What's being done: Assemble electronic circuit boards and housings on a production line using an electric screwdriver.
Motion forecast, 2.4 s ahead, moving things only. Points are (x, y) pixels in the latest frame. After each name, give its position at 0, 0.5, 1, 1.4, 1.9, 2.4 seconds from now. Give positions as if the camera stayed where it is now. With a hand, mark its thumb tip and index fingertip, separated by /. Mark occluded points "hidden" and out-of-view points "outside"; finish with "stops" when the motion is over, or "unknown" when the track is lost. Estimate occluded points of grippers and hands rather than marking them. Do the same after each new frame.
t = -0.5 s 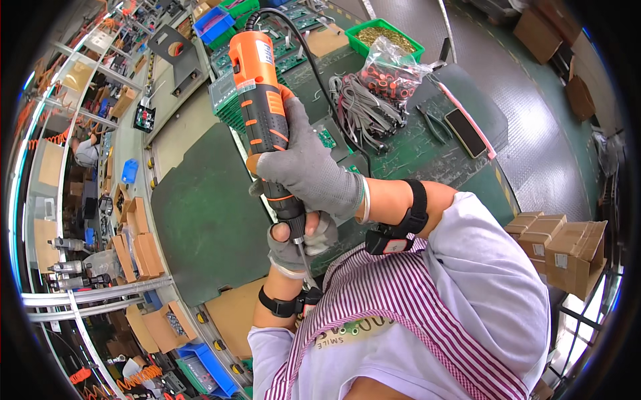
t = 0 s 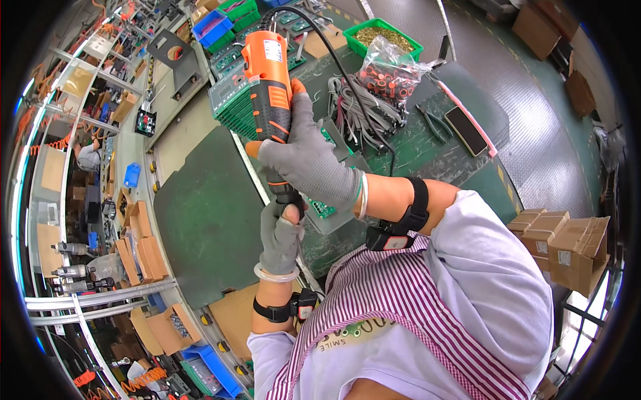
orange and black electric screwdriver: (273, 120) (271, 125) (318, 100) (478, 96) (423, 156) (408, 175)
left hand: (289, 208)/(300, 202) (271, 220)/(309, 221) (297, 201)/(305, 197) (284, 220)/(287, 216) (301, 209)/(308, 212) (363, 114)/(356, 111)
right hand: (267, 148)/(292, 91) (266, 155)/(287, 93) (310, 140)/(319, 80) (451, 121)/(457, 87) (429, 174)/(429, 142) (418, 181)/(404, 166)

